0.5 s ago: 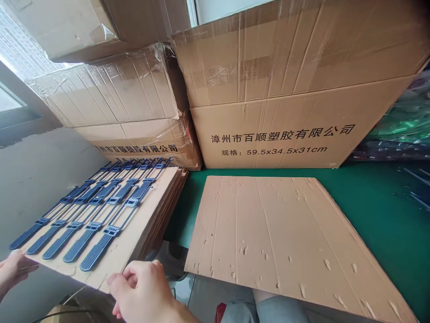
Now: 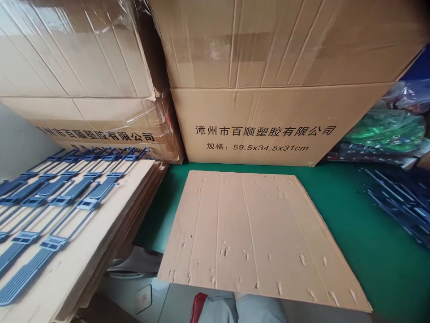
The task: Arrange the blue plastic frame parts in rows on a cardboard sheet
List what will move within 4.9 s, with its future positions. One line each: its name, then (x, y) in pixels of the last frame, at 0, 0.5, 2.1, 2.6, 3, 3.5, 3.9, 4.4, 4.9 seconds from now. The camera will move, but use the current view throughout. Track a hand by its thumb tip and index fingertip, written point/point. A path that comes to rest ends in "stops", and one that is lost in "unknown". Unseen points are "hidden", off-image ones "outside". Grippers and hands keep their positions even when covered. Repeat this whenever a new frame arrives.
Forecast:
dented cardboard sheet: (249, 229) (246, 227) (258, 226) stops
blue plastic frame part: hidden hidden (420, 221) (421, 225) (418, 221) (259, 214) (204, 190) (196, 190) (198, 189)

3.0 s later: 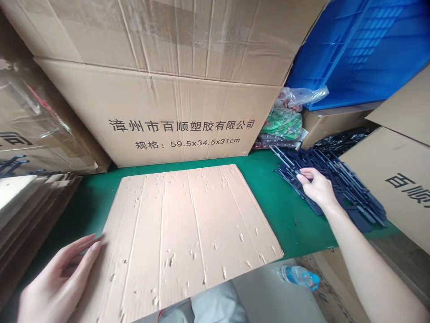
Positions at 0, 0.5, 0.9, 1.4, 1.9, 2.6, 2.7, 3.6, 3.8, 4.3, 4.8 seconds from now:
blue plastic frame part: (300, 186) (200, 212) (139, 201) (128, 203) stops
blue plastic frame part: hidden hidden hidden hidden hidden hidden hidden (302, 190) (302, 190) (292, 190) (285, 189)
right hand: (299, 177)/(300, 174) (204, 233)/(203, 219) (124, 233)/(136, 213) (115, 233)/(123, 213) (119, 227)/(123, 215) (137, 199)/(133, 201) (138, 203)/(134, 204) (278, 184)/(284, 177) (282, 187)/(291, 179) (282, 184)/(281, 180) (272, 184)/(270, 179)

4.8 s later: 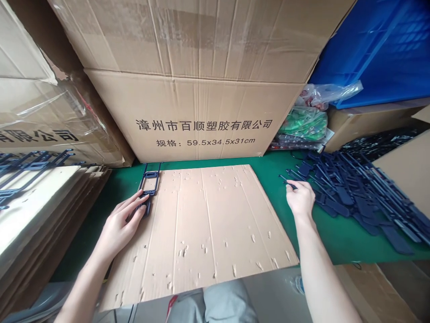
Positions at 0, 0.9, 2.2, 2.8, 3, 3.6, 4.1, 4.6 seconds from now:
blue plastic frame part: (302, 192) (285, 189) (142, 259) (131, 258) stops
blue plastic frame part: hidden (299, 195) (287, 190) stops
left hand: (145, 207)/(148, 197) (144, 208)/(148, 197) (132, 205)/(148, 198) (140, 209)/(148, 198) (141, 210)/(147, 198) (135, 209)/(139, 202) (135, 209)/(137, 203) (129, 206)/(132, 202)
right hand: (288, 186)/(286, 181) (273, 184)/(276, 178) (143, 232)/(143, 228) (143, 227)/(140, 222) (144, 224)/(141, 222) (137, 235)/(137, 221) (145, 217)/(141, 208) (250, 166)/(247, 162)

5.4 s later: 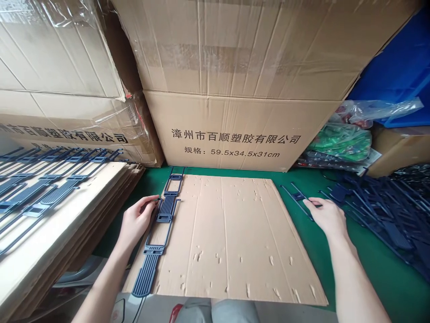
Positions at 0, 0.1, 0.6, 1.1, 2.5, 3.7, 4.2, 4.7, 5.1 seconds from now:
blue plastic frame part: (312, 211) (312, 211) (259, 219) (206, 220) (192, 194) stops
right hand: (306, 201)/(309, 202) (307, 202)/(309, 203) (251, 199)/(249, 200) (203, 225)/(207, 216) (188, 215)/(186, 201) (188, 213)/(187, 200) (202, 198)/(199, 198) (214, 191)/(210, 191) (304, 199)/(300, 196)

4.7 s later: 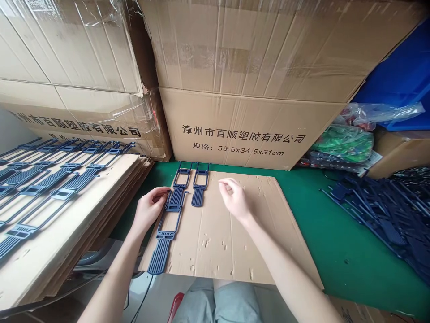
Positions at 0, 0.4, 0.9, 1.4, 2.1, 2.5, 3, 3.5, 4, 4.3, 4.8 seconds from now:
blue plastic frame part: hidden hidden (364, 219) (353, 217) (322, 206) (316, 207) (314, 212) (234, 220) (196, 239) (189, 235) (189, 237)
right hand: (222, 184)/(218, 185) (305, 195)/(302, 193) (336, 209)/(341, 203) (331, 210)/(336, 205) (315, 202)/(314, 199) (304, 199)/(306, 199) (299, 202)/(308, 197) (231, 206)/(235, 197) (198, 213)/(192, 207) (192, 210)/(188, 207) (191, 213)/(189, 202)

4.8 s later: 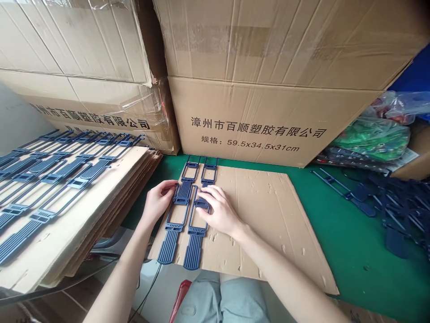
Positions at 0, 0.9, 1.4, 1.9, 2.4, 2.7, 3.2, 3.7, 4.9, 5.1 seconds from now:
left hand: (177, 187)/(178, 184) (182, 186)/(180, 183) (190, 197)/(192, 186) stops

